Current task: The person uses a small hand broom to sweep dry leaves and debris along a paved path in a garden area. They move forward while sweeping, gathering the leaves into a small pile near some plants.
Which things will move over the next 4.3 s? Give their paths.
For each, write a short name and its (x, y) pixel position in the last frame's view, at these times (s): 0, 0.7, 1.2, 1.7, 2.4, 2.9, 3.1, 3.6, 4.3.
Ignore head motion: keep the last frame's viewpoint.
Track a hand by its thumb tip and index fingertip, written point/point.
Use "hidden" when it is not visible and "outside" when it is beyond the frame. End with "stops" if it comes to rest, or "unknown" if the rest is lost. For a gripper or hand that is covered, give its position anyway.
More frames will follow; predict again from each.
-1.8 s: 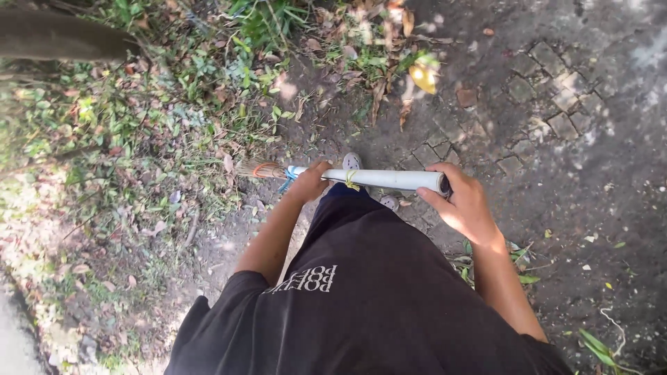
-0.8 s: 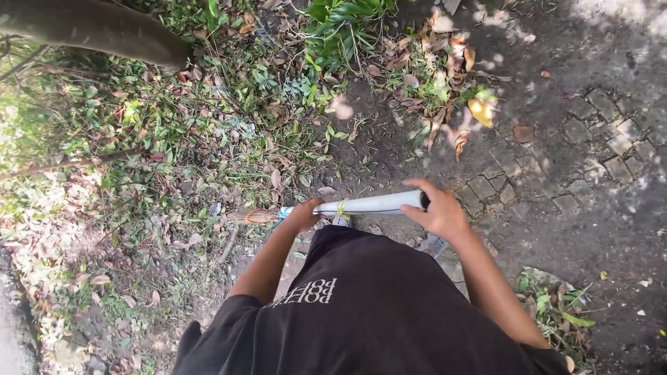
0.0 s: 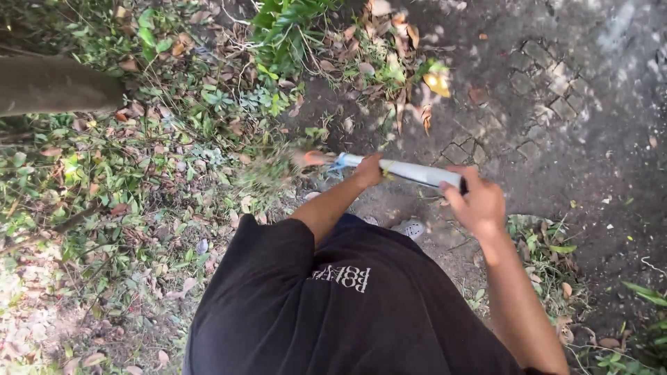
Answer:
stick broom with white pipe handle: (388, 167) (322, 194) (413, 123) (427, 93) (432, 63) (415, 98) (352, 128) (439, 72) (410, 87)
left hand: (385, 176)/(384, 158) (317, 203)/(315, 188) (403, 137)/(406, 124) (407, 119)/(399, 99) (422, 85)/(426, 73) (397, 127)/(394, 116) (341, 151)/(341, 145) (423, 97)/(428, 84) (391, 113)/(391, 101)
right hand: (443, 187)/(450, 172) (362, 202)/(366, 187) (478, 126)/(487, 113) (535, 47)/(536, 38) (478, 62)/(494, 46) (519, 46)/(528, 35) (404, 94)/(408, 83) (498, 52)/(513, 34) (472, 51)/(472, 44)

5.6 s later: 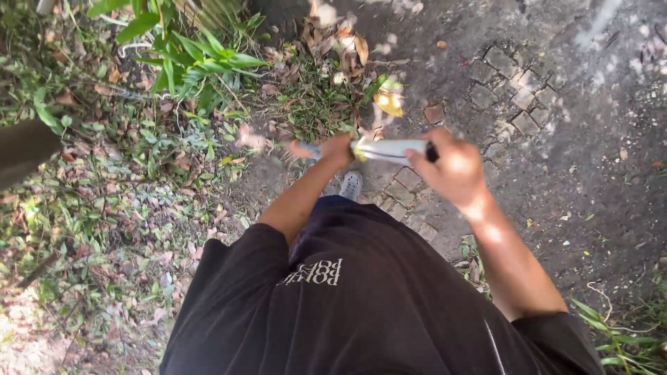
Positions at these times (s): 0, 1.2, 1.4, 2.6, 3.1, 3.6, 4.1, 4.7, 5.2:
stick broom with white pipe handle: (363, 149) (330, 163) (296, 173) (379, 328) outside outside outside outside outside
left hand: (351, 156)/(353, 144) (321, 170)/(323, 153) (283, 184)/(291, 162) (364, 300)/(385, 283) outside outside outside outside outside
right hand: (407, 152)/(416, 139) (391, 177)/(399, 163) (329, 171)/(341, 160) outside outside outside outside outside outside

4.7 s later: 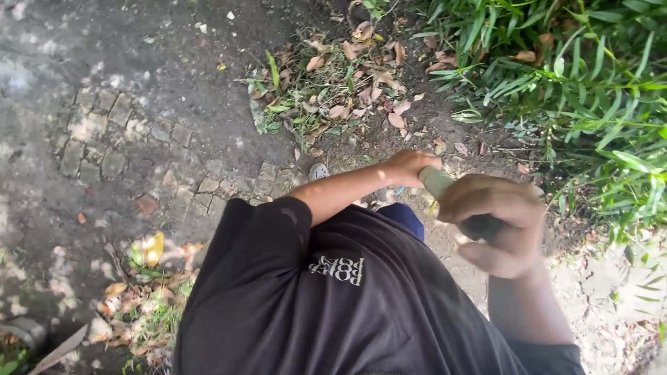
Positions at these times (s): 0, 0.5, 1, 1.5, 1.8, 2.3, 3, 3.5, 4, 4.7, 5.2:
stick broom with white pipe handle: (432, 179) (469, 156) (527, 155) (499, 138) (501, 127) (317, 125) (204, 153) (87, 112) outside outside outside
left hand: (428, 180)/(428, 178) (439, 156)/(441, 144) (484, 157)/(483, 146) (466, 136)/(462, 134) (455, 137)/(461, 128) (319, 134)/(313, 114) (239, 170)/(222, 168) (150, 149)/(134, 154) (36, 76)/(25, 76) outside outside
right hand: (457, 245)/(447, 223) (545, 195)/(554, 203) (666, 184)/outside (592, 170)/(597, 177) (666, 160)/outside (386, 138)/(397, 143) (163, 96)/(153, 92) outside outside outside outside

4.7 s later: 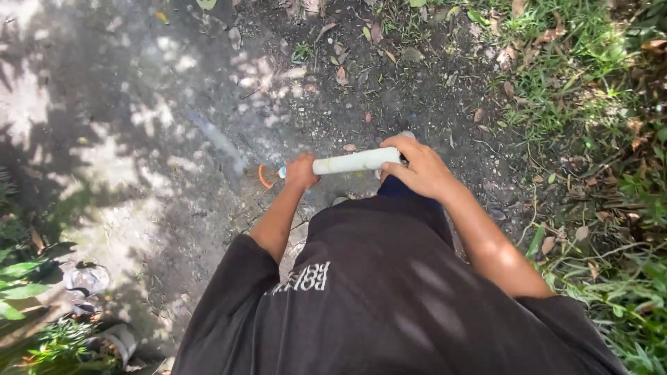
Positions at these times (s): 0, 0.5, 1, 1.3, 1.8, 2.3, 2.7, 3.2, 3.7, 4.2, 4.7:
stick broom with white pipe handle: (329, 166) (343, 69) outside outside outside outside outside outside outside outside outside
left hand: (319, 176)/(314, 162) (322, 99)/(318, 86) (258, 30)/(255, 15) outside outside outside outside outside outside outside outside
right hand: (384, 163)/(382, 145) (422, 31)/(419, 16) outside outside outside outside outside outside outside outside outside

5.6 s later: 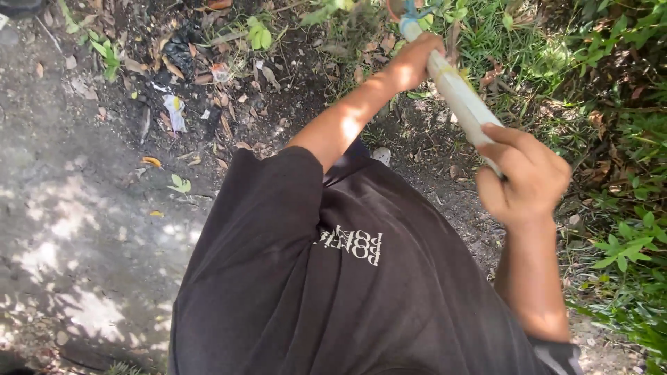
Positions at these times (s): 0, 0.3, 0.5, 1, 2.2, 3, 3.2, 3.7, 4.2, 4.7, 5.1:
stick broom with white pipe handle: (442, 73) (392, 59) (305, 44) (396, 37) (346, 21) outside outside outside outside outside outside
left hand: (434, 67)/(442, 61) (366, 66)/(383, 56) (288, 57)/(299, 45) (404, 30)/(401, 35) (345, 31)/(357, 21) outside outside outside outside outside outside
right hand: (495, 159)/(486, 154) (516, 132)/(512, 131) (399, 85)/(386, 77) (415, 112)/(410, 106) (406, 64)/(399, 62) outside outside outside outside outside outside

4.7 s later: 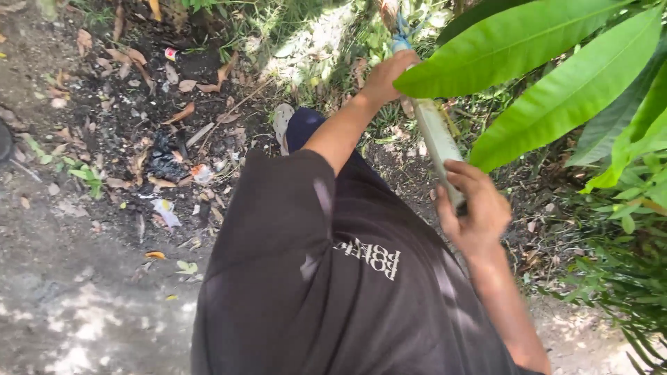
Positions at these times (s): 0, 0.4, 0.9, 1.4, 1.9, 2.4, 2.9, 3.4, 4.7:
stick broom with white pipe handle: (425, 110) (389, 115) (381, 134) (430, 122) (394, 131) (429, 125) (422, 109) (358, 153) (431, 172)
left hand: (415, 78)/(423, 65) (372, 111)/(375, 94) (359, 133)/(359, 110) (400, 90)/(407, 83) (369, 129)/(373, 110) (425, 111)/(430, 87) (409, 105)/(402, 87) (351, 144)/(343, 126) (398, 153)/(409, 141)
right hand: (440, 184)/(449, 177) (449, 175)/(456, 163) (473, 201)/(479, 189) (449, 161)/(459, 151) (490, 167)/(497, 157) (468, 224)/(479, 218) (503, 149)/(511, 137) (397, 194)/(391, 178) (514, 244)/(525, 236)

